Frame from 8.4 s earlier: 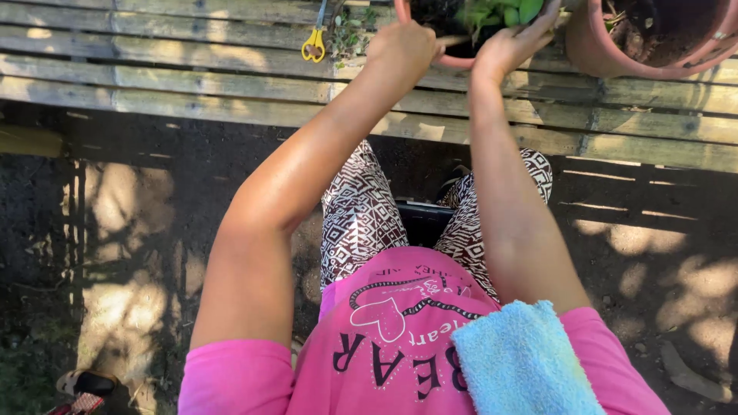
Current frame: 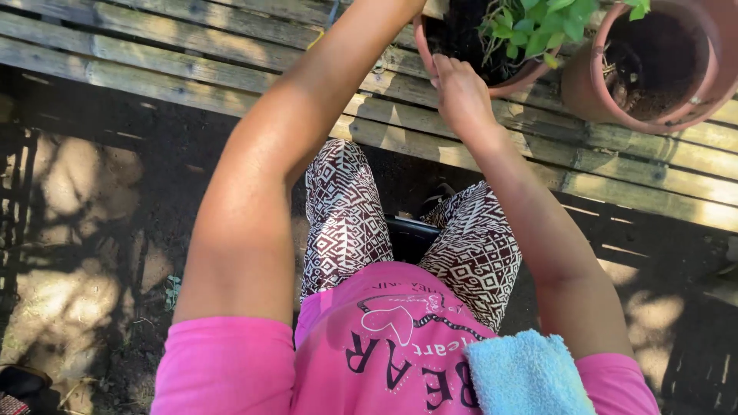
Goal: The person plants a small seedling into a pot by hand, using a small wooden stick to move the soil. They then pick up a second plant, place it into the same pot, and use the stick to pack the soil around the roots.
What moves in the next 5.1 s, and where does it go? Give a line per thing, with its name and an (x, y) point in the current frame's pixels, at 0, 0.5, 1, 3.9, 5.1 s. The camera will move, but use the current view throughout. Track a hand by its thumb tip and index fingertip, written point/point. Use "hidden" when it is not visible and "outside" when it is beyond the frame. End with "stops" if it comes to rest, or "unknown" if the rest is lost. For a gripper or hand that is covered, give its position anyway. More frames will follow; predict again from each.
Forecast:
terracotta-colored pot filled with dark soil: (489, 30) (478, 36) (505, 58) (500, 46) (500, 46)
green leafy seedling: (534, 25) (534, 25) (534, 25) (552, 19) (564, 27)
right hand: (433, 76)/(436, 64) (456, 96)/(448, 83) (512, 116)/(504, 109) (533, 30)/(536, 27) (526, 31)/(532, 23)

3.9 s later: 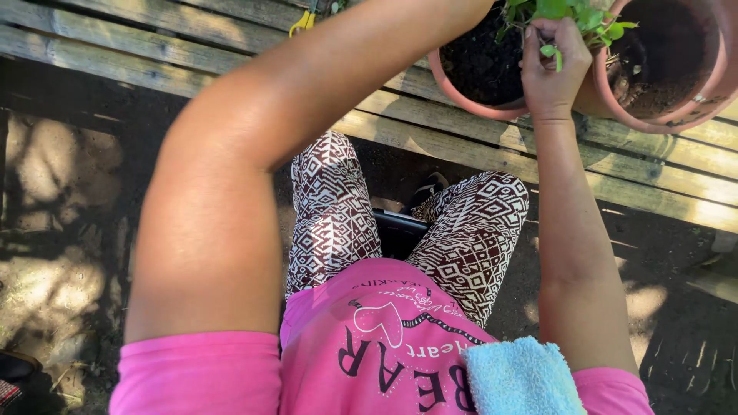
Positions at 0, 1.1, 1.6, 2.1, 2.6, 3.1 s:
flat wooden stick: hidden hidden hidden outside (450, 65) (453, 69)
green leafy seedling: (556, 16) (568, 25) outside outside outside (552, 2)

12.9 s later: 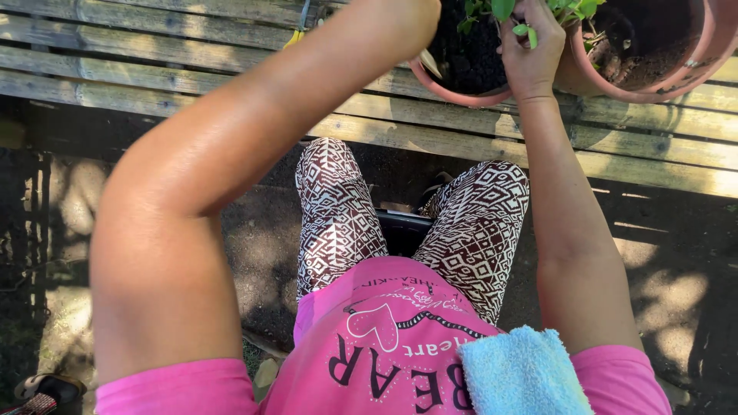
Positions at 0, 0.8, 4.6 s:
green leafy seedling: (526, 10) (521, 11) (492, 15)
left hand: (410, 42)/(410, 24) (423, 81)/(423, 83) (412, 75)/(412, 57)
right hand: (504, 13)/(508, 8) (500, 25)/(504, 20) outside/(554, 5)

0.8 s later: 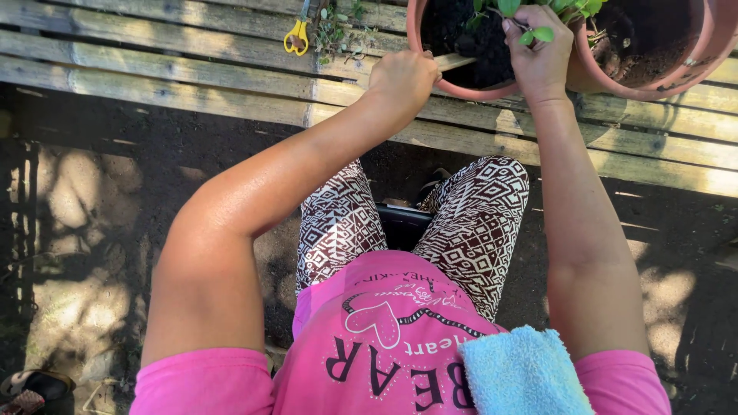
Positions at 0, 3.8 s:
green leafy seedling: (530, 9) (499, 13)
left hand: (427, 78)/(427, 80) (417, 71)/(418, 53)
right hand: (508, 24)/(512, 18) outside/(563, 5)

